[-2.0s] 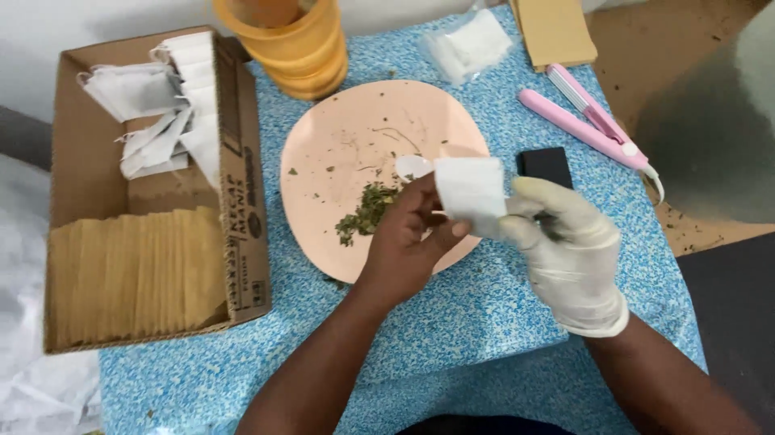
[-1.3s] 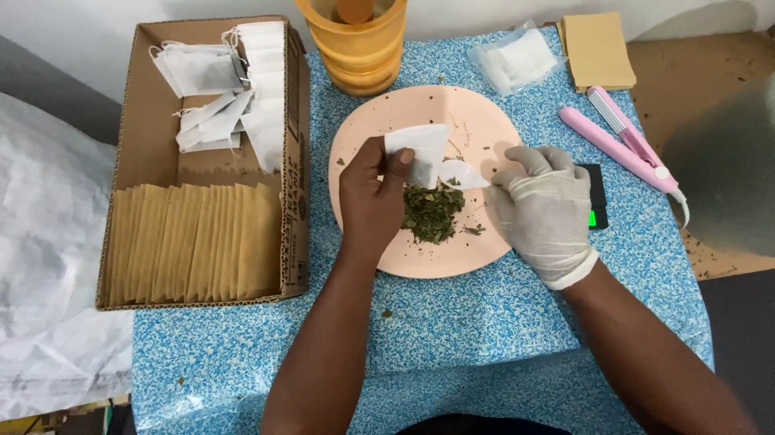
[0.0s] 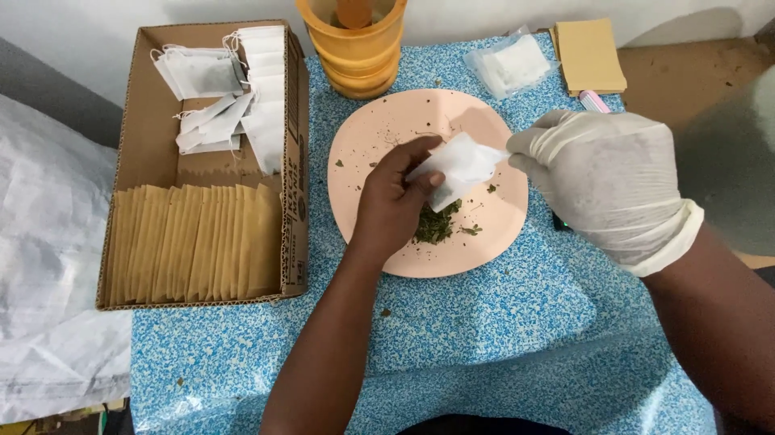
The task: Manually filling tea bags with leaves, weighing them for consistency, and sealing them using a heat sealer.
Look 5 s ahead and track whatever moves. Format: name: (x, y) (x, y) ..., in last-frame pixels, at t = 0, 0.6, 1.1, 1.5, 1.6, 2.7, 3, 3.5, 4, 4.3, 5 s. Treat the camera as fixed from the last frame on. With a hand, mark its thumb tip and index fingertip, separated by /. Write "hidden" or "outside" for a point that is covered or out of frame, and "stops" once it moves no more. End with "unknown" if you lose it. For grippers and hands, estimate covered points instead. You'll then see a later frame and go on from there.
white tea bag: (458, 169) (464, 164) (465, 162) (466, 162) (466, 161) (465, 162) (466, 162) (465, 165) (462, 164) (462, 166) (422, 134)
white plastic spoon: (499, 156) (505, 158) (505, 159) (505, 160) (507, 158) (512, 156) (512, 155) (508, 161) (513, 156) (512, 161) (516, 156)
left hand: (437, 176)/(436, 140) (445, 186)/(432, 138) (445, 188)/(437, 153) (447, 189)/(439, 155) (446, 187)/(438, 155) (445, 184)/(441, 157) (444, 184)/(441, 158) (444, 183)/(440, 155) (442, 182)/(436, 155) (440, 182)/(435, 154) (408, 160)/(389, 120)
right hand: (514, 153)/(518, 154) (514, 156)/(514, 156) (523, 154)/(515, 160) (532, 146)/(566, 161) (523, 155)/(515, 158) (529, 162)/(522, 152) (532, 158)/(524, 168) (523, 168)/(516, 168) (531, 168)/(522, 157) (531, 168)/(520, 166) (540, 169)/(531, 156)

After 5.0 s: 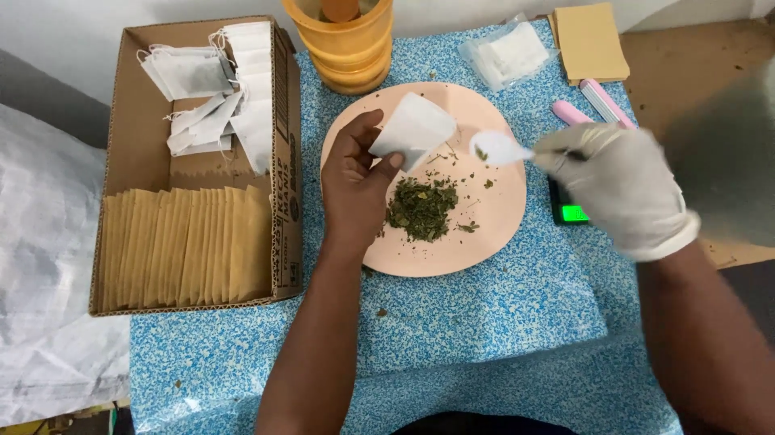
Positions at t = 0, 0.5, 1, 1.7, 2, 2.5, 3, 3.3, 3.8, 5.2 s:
white tea bag: (413, 130) (405, 135) (407, 140) (420, 149) (423, 151) (416, 151) (407, 145) (403, 150) (405, 152) (510, 215)
white plastic spoon: (511, 151) (464, 182) (490, 184) stops
left hand: (399, 158)/(379, 117) (399, 154)/(398, 136) (402, 151)/(404, 146) (422, 160)/(421, 152) (424, 161)/(421, 150) (421, 159)/(418, 150) (413, 156)/(408, 146) (422, 161)/(411, 145) (425, 166)/(413, 150) (527, 239)/(516, 195)
right hand: (536, 164)/(526, 151) (489, 186)/(488, 176) (605, 177)/(599, 163) (593, 180)/(581, 171) (591, 183)/(582, 176) (595, 182)/(588, 171) (603, 201)/(616, 155) (596, 205)/(609, 162) (599, 206)/(609, 160) (538, 233)/(541, 196)

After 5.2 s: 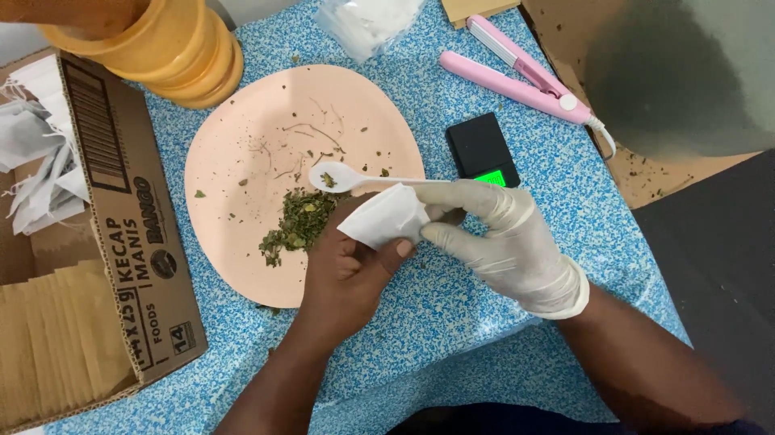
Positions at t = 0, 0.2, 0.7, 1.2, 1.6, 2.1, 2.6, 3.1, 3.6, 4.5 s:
white tea bag: (387, 217) (409, 193) (490, 122) (479, 134) stops
left hand: (407, 244)/(389, 192) (404, 243)/(381, 189) (362, 222)/(343, 180) (362, 222)/(343, 179) (363, 224)/(344, 181) stops
right hand: (421, 232)/(410, 191) (445, 211)/(438, 168) (514, 147)/(519, 93) (505, 150)/(512, 100) (512, 143)/(515, 106) (518, 134)/(518, 104) (522, 133)/(521, 101) (523, 131)/(521, 102) (522, 133)/(520, 102) (505, 145)/(507, 115)

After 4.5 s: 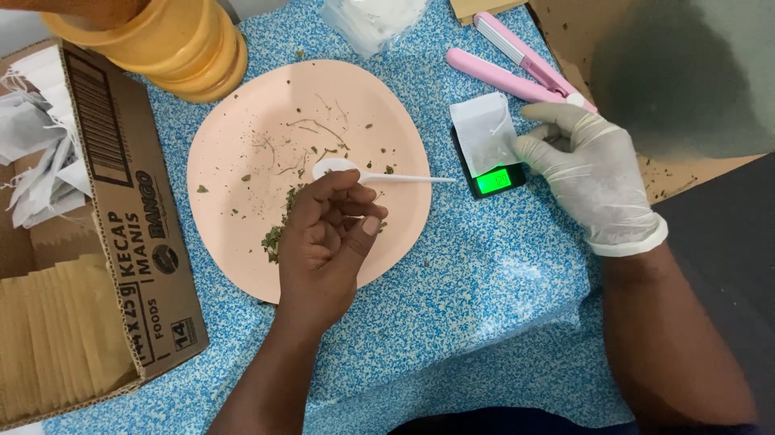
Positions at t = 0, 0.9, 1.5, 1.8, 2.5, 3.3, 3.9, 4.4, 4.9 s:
white tea bag: (486, 134) (459, 131) (364, 187) (296, 162) (257, 167) (293, 187) (285, 202) (279, 199) hidden
pink heat sealer: (521, 66) (521, 66) (521, 66) (521, 66) (507, 66) (313, 157) (305, 167) (292, 173) (281, 176)
left hand: (371, 220)/(355, 178) (376, 223)/(357, 169) (370, 224)/(365, 187) (299, 188)/(297, 160) (243, 177)/(263, 179) (261, 192)/(286, 171) (256, 196)/(283, 166) (260, 192)/(258, 167) (245, 181)/(241, 163)
right hand: (511, 143)/(513, 113) (488, 167)/(502, 122) (467, 177)/(463, 148) (561, 99)/(575, 67) (536, 95)/(547, 43) (342, 205)/(339, 120) (337, 194)/(331, 131) (325, 196)/(327, 138) (308, 189)/(308, 132)

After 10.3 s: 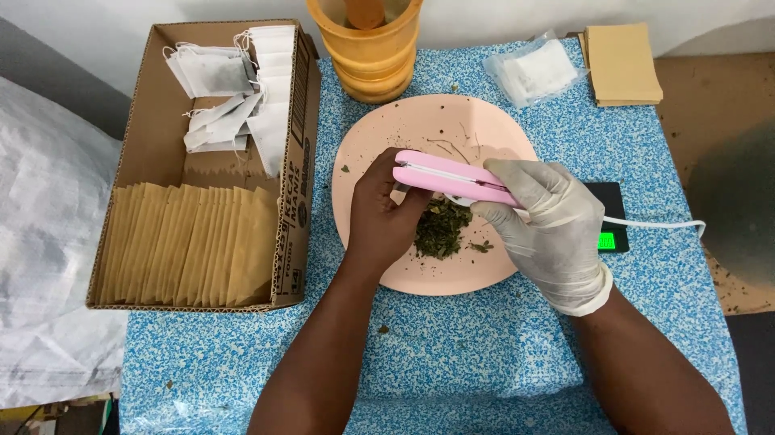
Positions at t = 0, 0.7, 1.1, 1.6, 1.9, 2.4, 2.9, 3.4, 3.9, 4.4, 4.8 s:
white tea bag: hidden hidden hidden hidden hidden hidden (419, 187) (423, 173) (413, 171) stops
pink heat sealer: (459, 178) (459, 178) (459, 178) (458, 178) (457, 179) (458, 179) (476, 163) (605, 89) (648, 146) (634, 149) (633, 149)
left hand: (426, 173)/(433, 161) (427, 177)/(434, 164) (426, 175)/(435, 164) (425, 178)/(432, 165) (425, 179)/(433, 166) (426, 177)/(433, 168) (423, 178)/(431, 172) (422, 172)/(426, 151) (417, 171)/(412, 149) stops
right hand: (469, 198)/(490, 159) (469, 198)/(489, 160) (469, 199)/(488, 161) (468, 198)/(489, 160) (470, 199)/(487, 162) (468, 198)/(488, 162) (475, 193)/(509, 143) (601, 130)/(626, 88) (646, 171)/(672, 145) (627, 178)/(659, 151) (627, 178)/(661, 150)

